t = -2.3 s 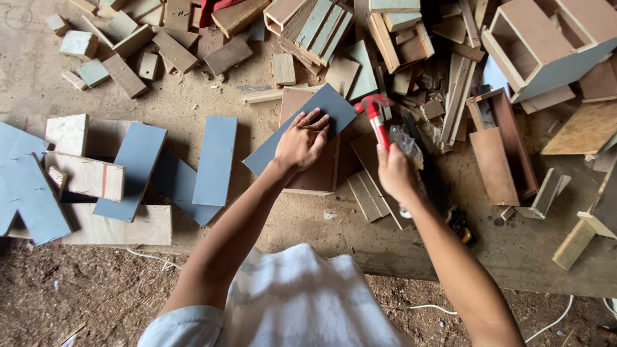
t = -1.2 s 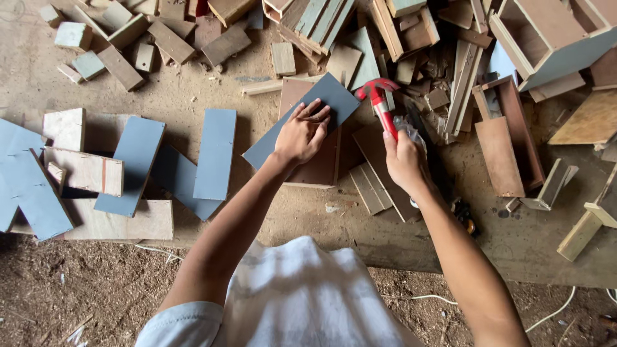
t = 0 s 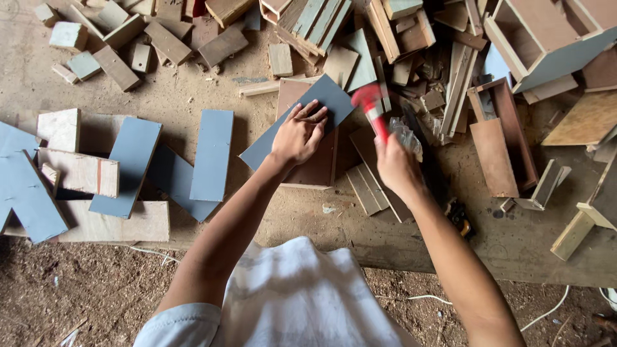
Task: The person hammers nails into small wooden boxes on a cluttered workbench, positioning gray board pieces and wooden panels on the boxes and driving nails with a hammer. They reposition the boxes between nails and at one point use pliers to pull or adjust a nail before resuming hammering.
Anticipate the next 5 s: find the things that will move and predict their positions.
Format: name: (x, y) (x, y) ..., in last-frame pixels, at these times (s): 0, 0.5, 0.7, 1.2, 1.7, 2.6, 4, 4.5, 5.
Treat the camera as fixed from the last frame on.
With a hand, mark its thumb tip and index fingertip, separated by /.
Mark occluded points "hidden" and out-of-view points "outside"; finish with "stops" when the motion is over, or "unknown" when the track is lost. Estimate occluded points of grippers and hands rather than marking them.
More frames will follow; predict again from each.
red claw hammer: (381, 130) (378, 130) (389, 120) (378, 131) (378, 156) (369, 193) (367, 190) (371, 188) (363, 184)
gray rectangular board: (297, 123) (296, 125) (297, 125) (296, 129) (296, 139) (312, 145) (323, 147) stops
left hand: (321, 128)/(326, 119) (321, 129)/(326, 120) (321, 130)/(326, 120) (315, 128)/(324, 122) (297, 155)/(265, 121) (309, 162)/(282, 154) (330, 173)/(336, 150) stops
right hand: (385, 134)/(387, 141) (382, 138)/(385, 146) (386, 130)/(391, 138) (378, 142)/(383, 151) (374, 164)/(376, 178) (365, 198)/(357, 210) (365, 195)/(354, 207) (366, 197)/(356, 207) (360, 192)/(363, 200)

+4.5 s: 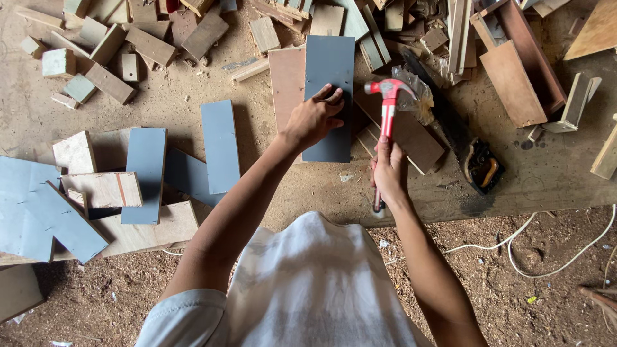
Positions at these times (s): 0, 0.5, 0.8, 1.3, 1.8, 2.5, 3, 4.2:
red claw hammer: (387, 129) (377, 126) (389, 119) (388, 120) (389, 114) (382, 115) (388, 115) (383, 117)
gray rectangular board: (328, 98) (326, 98) (326, 98) (325, 99) (323, 89) (324, 88) (320, 91) (330, 77)
left hand: (341, 125)/(342, 104) (338, 125)/(340, 104) (339, 125)/(341, 105) (343, 122)/(338, 98) (342, 124)/(334, 85) (344, 120)/(338, 101) (336, 128)/(318, 95) (325, 109)/(329, 85)
right hand: (382, 139)/(374, 153) (375, 134)/(380, 143) (385, 133)/(388, 142) (385, 128)/(382, 143) (385, 123)/(380, 136) (382, 126)/(388, 138) (388, 126)/(394, 141) (383, 129)/(388, 145)

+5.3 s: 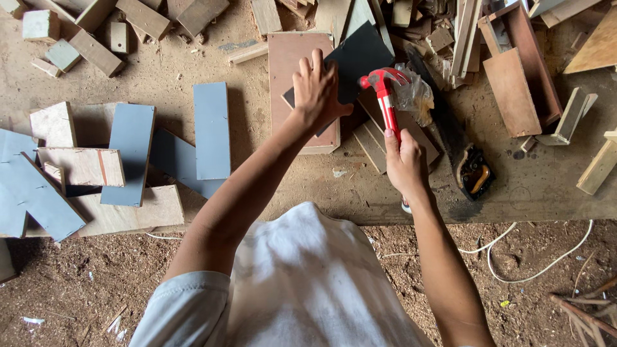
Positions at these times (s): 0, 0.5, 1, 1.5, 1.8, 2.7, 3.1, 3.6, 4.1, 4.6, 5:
red claw hammer: (389, 119) (407, 120) (384, 80) (380, 61) (377, 56) (288, 115) (250, 129) (251, 117) (292, 80) (380, 68) (361, 77)
gray rectangular board: (338, 76) (339, 77) (319, 72) (284, 71) (284, 61) (199, 127) (189, 137) (178, 134) (190, 126) (284, 117) (305, 110)
left hand: (348, 110)/(326, 64) (323, 91)/(315, 90) (314, 83)/(288, 69) (268, 64)/(265, 59) (279, 56)/(260, 42) (224, 146)/(183, 109) (208, 160)/(179, 130) (188, 141)/(165, 117) (180, 118)/(158, 106) (265, 100)/(249, 112) (286, 96)/(272, 89)
right hand: (389, 132)/(391, 148) (404, 131)/(399, 149) (384, 92)/(389, 108) (380, 69)/(380, 91) (374, 68)/(379, 87) (286, 124)/(326, 118) (249, 141)/(274, 125) (246, 125)/(280, 128) (286, 86)/(314, 95) (376, 72)/(394, 91) (362, 81)/(382, 101)

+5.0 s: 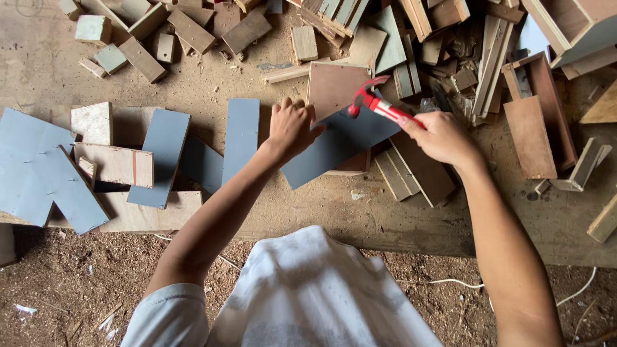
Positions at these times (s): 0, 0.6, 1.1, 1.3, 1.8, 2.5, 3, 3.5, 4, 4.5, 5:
red claw hammer: (400, 117) (387, 114) (403, 112) (420, 105) (456, 135) (458, 196) (438, 235) (448, 226) (426, 166) (422, 146) (445, 149)
gray rectangular board: (337, 138) (334, 141) (334, 141) (334, 141) (334, 141) (334, 141) (334, 141) (334, 141) (340, 144) (338, 134) (365, 121)
left hand: (325, 126)/(312, 117) (345, 84)/(344, 86) (322, 67)/(321, 69) (310, 73)/(309, 73) (417, 146)/(421, 142) (411, 206)/(408, 204) (423, 216)/(420, 213) (425, 224)/(427, 219) (349, 167)/(338, 133) (333, 173)/(341, 116) (360, 154)/(371, 109)
right hand: (402, 121)/(418, 141) (385, 117)/(406, 127) (404, 115)/(413, 133) (423, 108)/(423, 126) (426, 150)/(429, 151) (439, 203)/(441, 205) (425, 237)/(427, 243) (431, 229)/(432, 239) (412, 177)/(412, 188) (409, 158)/(409, 169) (430, 157)/(428, 169)

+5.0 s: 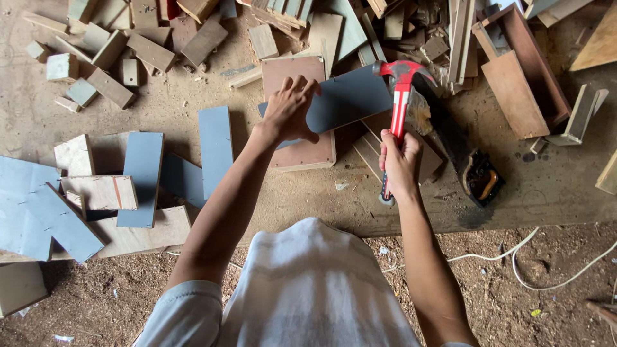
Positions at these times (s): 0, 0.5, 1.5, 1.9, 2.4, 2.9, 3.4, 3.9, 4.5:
red claw hammer: (397, 120) (399, 131) (381, 128) (386, 125) (376, 125) (381, 124) (378, 126) (366, 120) (366, 116)
gray rectangular board: (326, 106) (332, 97) (313, 90) (317, 95) stops
left hand: (315, 141)/(316, 93) (336, 133)/(313, 84) (333, 119)/(281, 86) (336, 106)/(280, 78) (307, 87)/(298, 103) (315, 97)/(285, 93) (335, 119)/(328, 93) (329, 120)/(327, 94) (329, 120)/(327, 92)
right hand: (384, 132)/(384, 145) (386, 141)/(385, 156) (366, 140)/(367, 151) (375, 136)/(377, 146) (362, 138)/(365, 141) (370, 135)/(373, 142) (374, 132)/(370, 142) (364, 130)/(370, 139) (364, 129)/(369, 137)

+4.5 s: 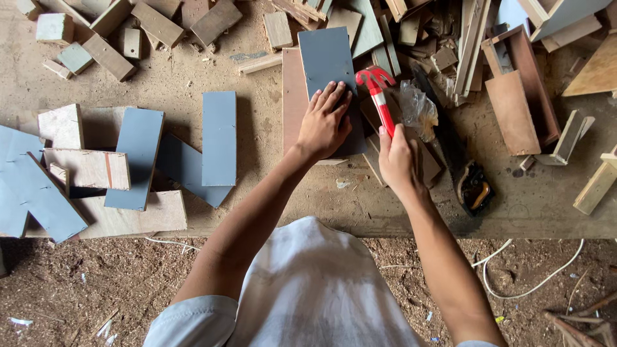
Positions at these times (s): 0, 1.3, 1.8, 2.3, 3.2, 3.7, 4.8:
red claw hammer: (386, 119) (407, 112) (383, 119) (390, 114) (397, 112) (396, 112) (383, 103)
left hand: (348, 119)/(348, 91) (349, 119)/(349, 90) (349, 120)/(349, 90) (350, 121)/(349, 91) (350, 119)/(346, 92) (349, 120)/(345, 93) (334, 97)/(303, 76)
right hand: (383, 131)/(385, 139) (395, 123)/(392, 132) (387, 126)/(387, 139) (389, 126)/(390, 137) (392, 121)/(390, 129) (388, 123)/(389, 132) (358, 116)/(370, 120)

